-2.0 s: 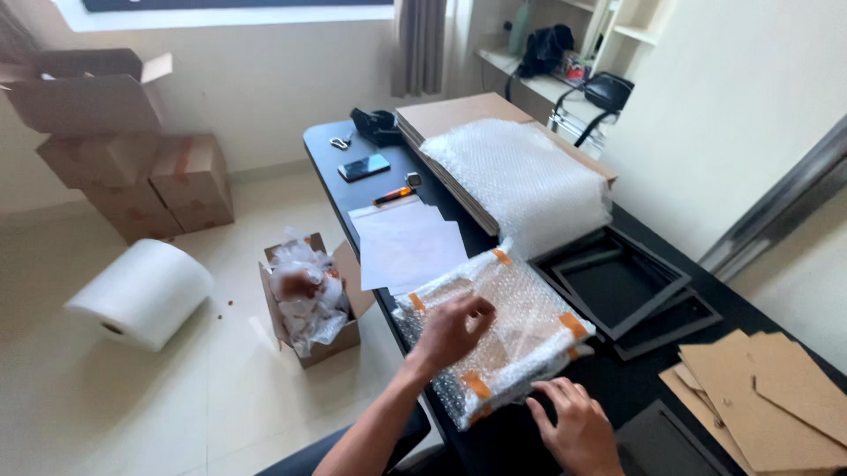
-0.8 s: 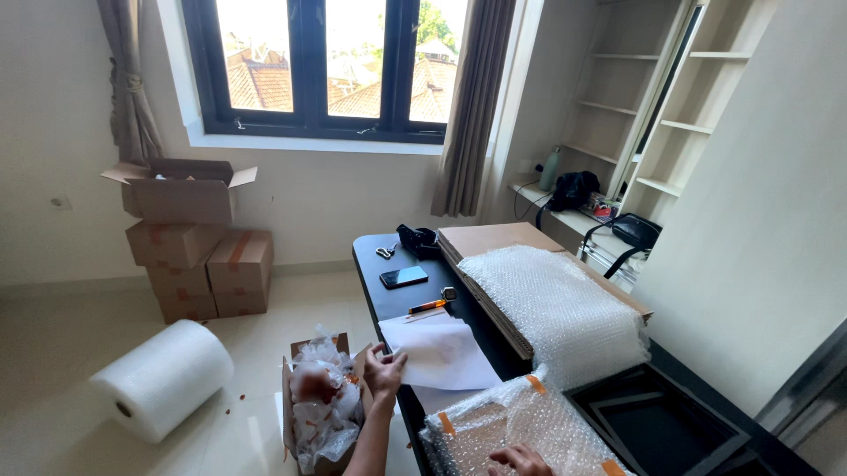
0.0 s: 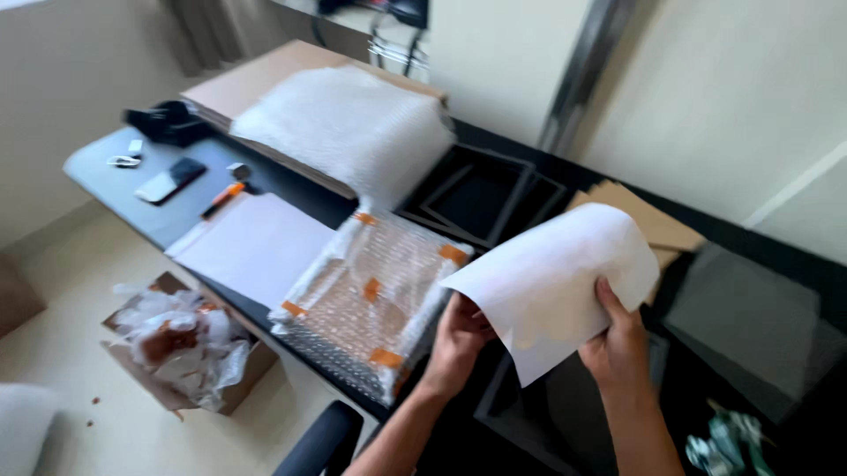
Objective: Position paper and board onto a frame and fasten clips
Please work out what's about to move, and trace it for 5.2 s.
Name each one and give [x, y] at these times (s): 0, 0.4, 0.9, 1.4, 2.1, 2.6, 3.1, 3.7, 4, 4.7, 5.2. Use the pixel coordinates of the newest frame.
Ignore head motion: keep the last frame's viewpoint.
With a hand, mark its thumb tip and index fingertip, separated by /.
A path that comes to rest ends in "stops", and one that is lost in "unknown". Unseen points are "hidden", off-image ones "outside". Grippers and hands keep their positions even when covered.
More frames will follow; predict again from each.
white paper sheet: [556, 280] [622, 345] [609, 385] [599, 375] [591, 375] stops
left hand: [442, 321]/[477, 307] [555, 315]/[551, 309] [551, 341]/[550, 320] [549, 341]/[546, 314] [537, 342]/[539, 332] [571, 383]/[575, 346] [565, 382]/[570, 349] [552, 345]/[550, 341] [541, 339]/[529, 326] [529, 345]/[526, 346] [528, 348]/[527, 349]
right hand: [603, 277]/[599, 266] [656, 344]/[669, 348] [656, 395]/[691, 361] [637, 388]/[676, 368] [631, 398]/[646, 386] [609, 401]/[618, 380] [611, 404]/[615, 384] [612, 406]/[616, 383] [657, 411]/[666, 396] [659, 406]/[668, 410] [658, 409]/[667, 413]

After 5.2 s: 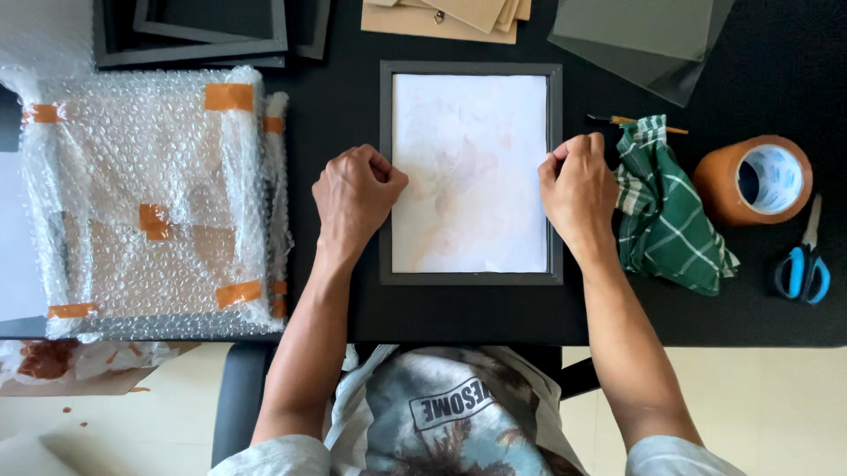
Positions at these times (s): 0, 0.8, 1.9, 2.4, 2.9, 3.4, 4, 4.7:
white paper sheet: [470, 173] [466, 169] [461, 129] stops
brown backing board with stand: [457, 8] [457, 8] outside outside outside outside [508, 144] [547, 149]
left hand: [388, 178]/[386, 180] [447, 223]/[438, 194] unknown
right hand: [552, 162]/[561, 161] [478, 238]/[482, 203] [452, 26]/outside outside outside outside [655, 50]/[642, 39] [682, 150]/[713, 112]

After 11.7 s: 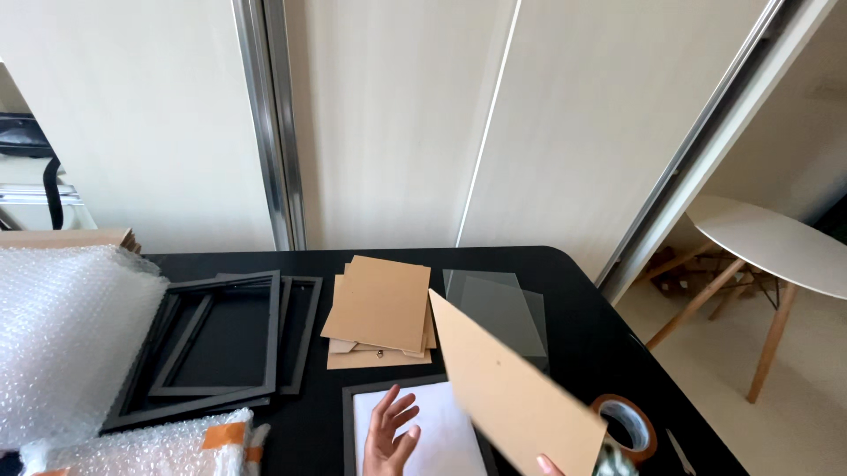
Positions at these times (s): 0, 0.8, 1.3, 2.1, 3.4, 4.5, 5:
brown backing board with stand: [513, 394] [450, 439] [443, 435] [446, 440] [441, 412] [423, 409] [428, 419]
green plaid cloth: [614, 463] [482, 461] [460, 400] [477, 365] [402, 464] [534, 397] [498, 382]
left hand: [413, 423]/[400, 389] [385, 419]/[421, 417] [377, 420]/[411, 412] [381, 424]/[418, 418] [341, 415]/[412, 413] [339, 418]/[388, 398] [345, 423]/[395, 404]
right hand: [537, 448]/[545, 414] outside/[465, 456] [475, 429]/[454, 385] [488, 388]/[474, 350] outside [534, 421]/[527, 378] [501, 413]/[495, 374]

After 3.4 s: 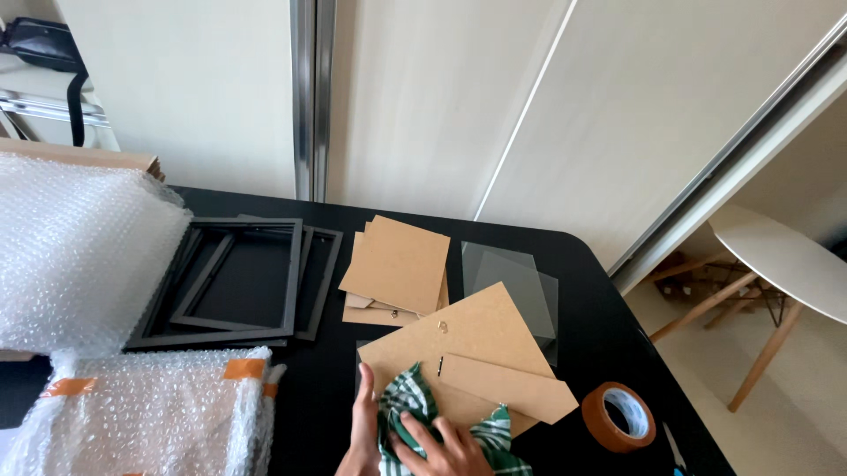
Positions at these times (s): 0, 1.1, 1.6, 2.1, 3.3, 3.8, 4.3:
brown backing board with stand: [457, 374] [440, 368] [445, 378] [447, 377] [462, 394] [469, 398] hidden
green plaid cloth: [417, 416] [547, 373] [513, 354] [495, 367] [478, 350] [530, 330] [409, 383]
left hand: [360, 364]/[427, 371] [359, 366]/[406, 354] [366, 370]/[412, 360] [373, 370]/[419, 358] [385, 375]/[424, 374] [385, 375]/[415, 369] unknown
right hand: [395, 455]/[391, 435] [544, 395]/[544, 354] [512, 383]/[510, 346] [493, 398]/[500, 355] [493, 369]/[484, 330] [537, 357]/[530, 311] [416, 412]/[392, 376]

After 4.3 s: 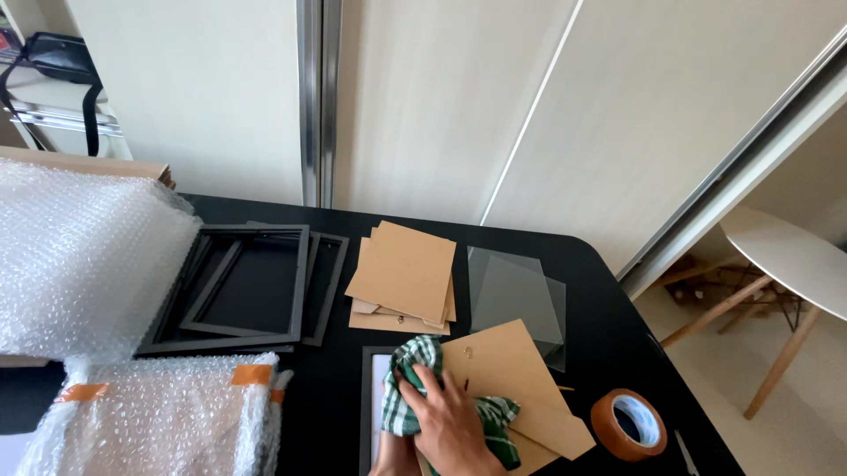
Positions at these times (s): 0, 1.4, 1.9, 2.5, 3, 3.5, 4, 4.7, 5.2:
brown backing board with stand: hidden [438, 373] [454, 389] [467, 394] [461, 400] [467, 396] [455, 391] [418, 363] [423, 363]
green plaid cloth: [418, 389] [573, 392] [550, 390] [424, 375] [493, 347] [449, 371] [538, 336] [503, 405] [571, 428]
right hand: [425, 418]/[401, 382] [568, 420]/[570, 374] [559, 406]/[553, 364] [434, 396]/[408, 360] [492, 356]/[491, 321] [460, 377]/[450, 342] [545, 351]/[539, 314] [512, 419]/[507, 383] [561, 416]/[580, 373]

